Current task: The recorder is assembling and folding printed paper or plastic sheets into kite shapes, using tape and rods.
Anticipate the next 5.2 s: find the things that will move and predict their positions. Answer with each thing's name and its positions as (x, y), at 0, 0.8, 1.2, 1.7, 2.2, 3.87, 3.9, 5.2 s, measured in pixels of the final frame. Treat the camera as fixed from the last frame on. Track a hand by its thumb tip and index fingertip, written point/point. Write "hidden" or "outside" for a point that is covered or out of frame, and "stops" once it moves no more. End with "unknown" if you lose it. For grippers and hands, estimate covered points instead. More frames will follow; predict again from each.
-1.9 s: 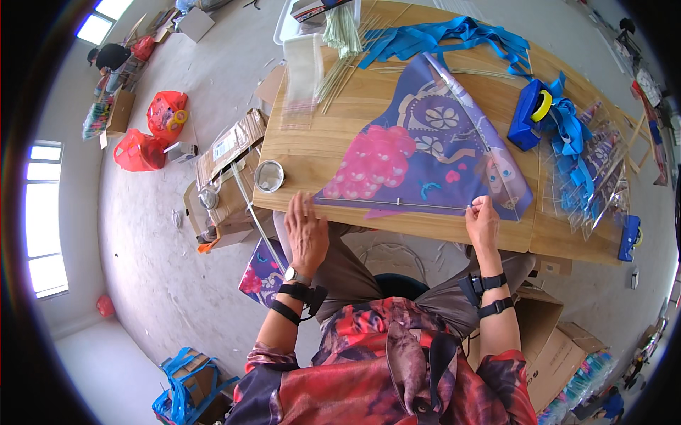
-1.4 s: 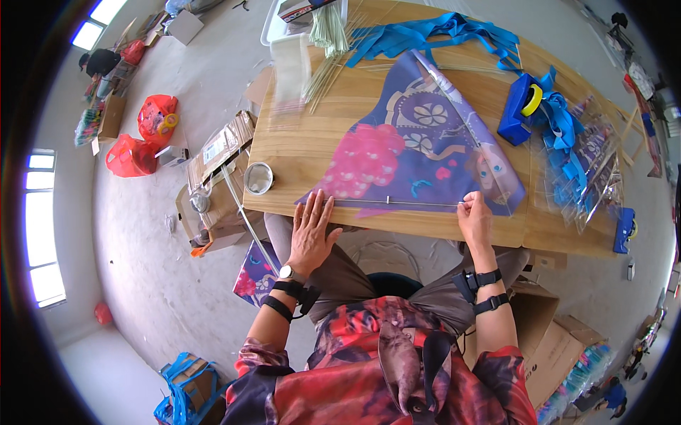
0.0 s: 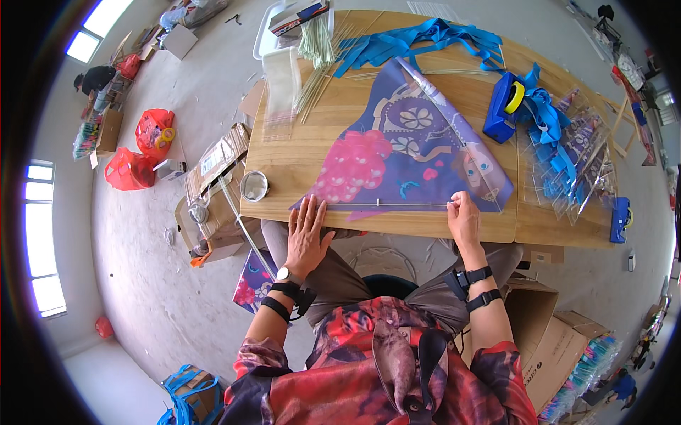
right hand: (450, 203)/(455, 198) (450, 204)/(455, 199) (448, 204)/(455, 200) (448, 205)/(454, 201) (448, 205)/(454, 201) (459, 220)/(465, 203) (459, 219)/(466, 202) (458, 227)/(453, 210)

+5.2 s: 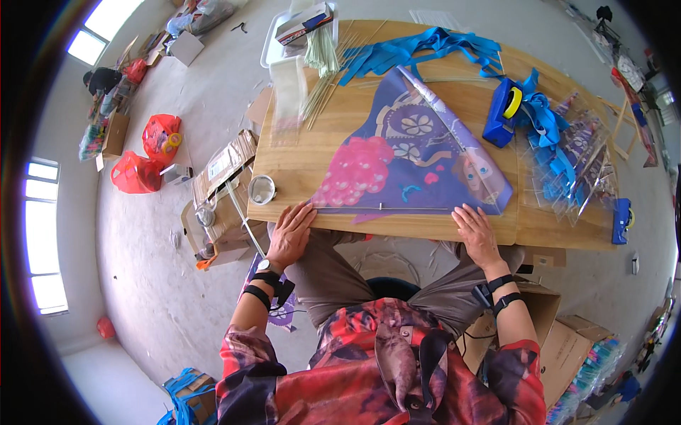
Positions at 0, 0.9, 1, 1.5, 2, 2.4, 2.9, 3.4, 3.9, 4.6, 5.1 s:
short piece of clear tape: hidden hidden hidden hidden hidden (508, 139) (408, 194) (394, 207) stops
left hand: (308, 230)/(315, 212) (364, 216)/(362, 198) (367, 216)/(364, 197) (365, 217)/(363, 198) (366, 216)/(363, 196) (366, 216)/(364, 197) (365, 219)/(368, 203) (377, 237)/(382, 217) (377, 239)/(383, 218) (376, 237)/(387, 214) (376, 236)/(387, 214)
right hand: (459, 230)/(454, 213) (506, 145)/(508, 143) (512, 138)/(514, 137) (507, 128)/(506, 130) (508, 130)/(508, 134) (501, 141)/(499, 145) (418, 187)/(407, 195) (405, 201)/(393, 209) (403, 201)/(392, 210) (398, 202)/(389, 209) (389, 203)/(399, 196)

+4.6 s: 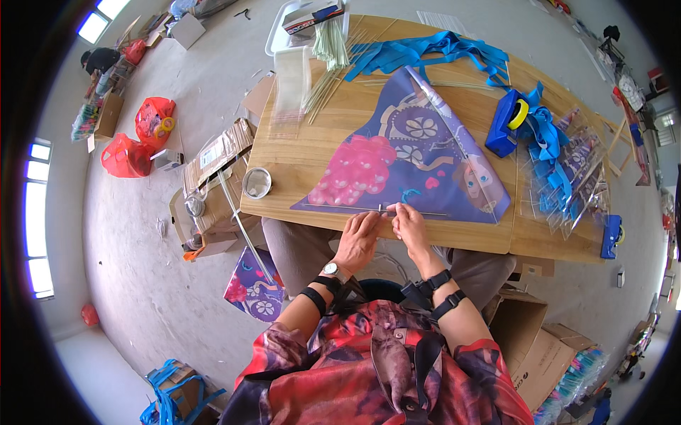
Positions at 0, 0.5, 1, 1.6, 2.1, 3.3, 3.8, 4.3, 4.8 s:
short piece of clear tape: hidden hidden hidden hidden (508, 141) (393, 202) (380, 208) stops
left hand: (373, 238)/(387, 215) (373, 237)/(387, 215) (373, 234)/(384, 216) (341, 202)/(337, 179) unknown
right hand: (399, 204)/(388, 211) (389, 204)/(400, 198) (400, 201)/(406, 198) (515, 143)/(515, 145) (515, 138)/(514, 143) (401, 196)/(391, 202) (391, 203)/(379, 210) (389, 203)/(377, 209) (385, 204)/(379, 207)

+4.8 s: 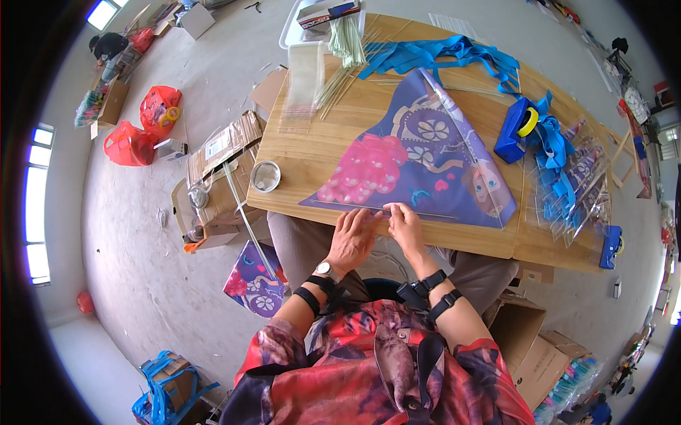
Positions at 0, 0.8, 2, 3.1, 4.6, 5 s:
purple printed kite sheet: (419, 159) (418, 158) (425, 151) (312, 119) (404, 146) (400, 153)
thin kite rod with white connector: (383, 209) (379, 209) (398, 181) hidden hidden hidden
left hand: (372, 236)/(382, 213) (373, 233)/(380, 213) (407, 204)/(406, 207) (268, 150)/(268, 125) (430, 176)/(422, 142) (427, 178)/(420, 146)
right hand: (392, 204)/(386, 207) (380, 202)/(394, 201) (424, 197)/(424, 195) (393, 196)/(405, 189) (428, 226)/(440, 205) (431, 224)/(439, 217)

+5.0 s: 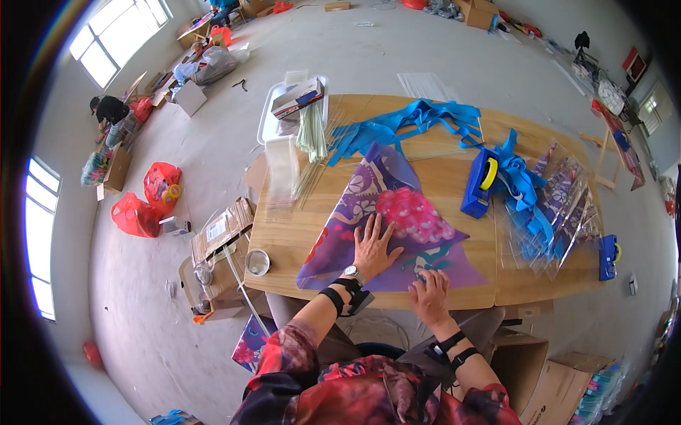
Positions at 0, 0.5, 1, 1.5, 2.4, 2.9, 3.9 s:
purple printed kite sheet: (378, 227) (382, 237) (386, 240) (387, 240) (379, 236) stops
thin kite rod with white connector: hidden hidden hidden (364, 132) (416, 303) (429, 291) (425, 290)
left hand: (401, 248)/(391, 220) (323, 174)/(323, 172) (333, 153)/(331, 152) (342, 165)/(339, 165) (377, 312)/(379, 303) (403, 294)/(405, 291) (405, 288)/(407, 285)
right hand: (410, 290)/(417, 282) (408, 289)/(413, 287) (407, 290)/(412, 288) (407, 291)/(412, 289) (448, 291)/(440, 296) (467, 291)/(468, 290) (471, 300)/(473, 285)

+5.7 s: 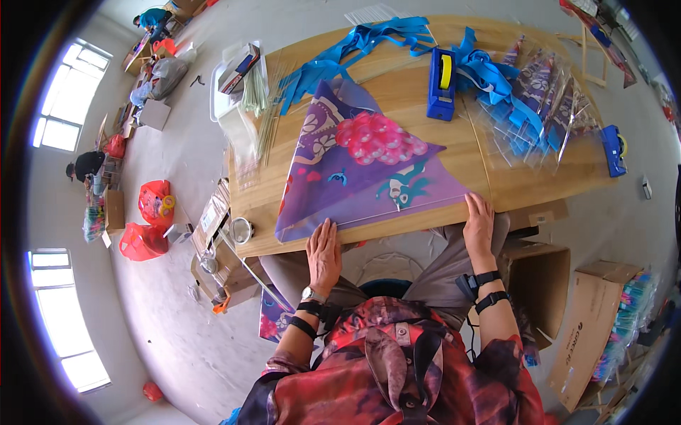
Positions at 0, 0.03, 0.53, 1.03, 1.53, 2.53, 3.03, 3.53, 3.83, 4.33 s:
thin kite rod with white connector: (398, 211) (398, 211) (397, 210) (397, 210) (396, 210) (430, 191) stops
long strip of clear tape: hidden hidden hidden hidden hidden hidden (449, 105) (450, 124) (449, 179) (438, 182)
left hand: (336, 243)/(333, 224) (337, 243)/(333, 224) (339, 244)/(334, 223) (337, 245)/(329, 226) (338, 245)/(333, 226) (357, 213)/(353, 191) (429, 119)/(431, 121) (423, 109)/(432, 113) (425, 106)/(432, 112) (431, 102)/(433, 111)
right hand: (471, 212)/(469, 194) (471, 212)/(469, 194) (472, 213)/(470, 193) (477, 212)/(474, 192) (475, 211)/(472, 193) (477, 166)/(480, 152) (448, 104)/(453, 108) (448, 129)/(445, 138) (443, 260)/(444, 266) (424, 267)/(420, 269)

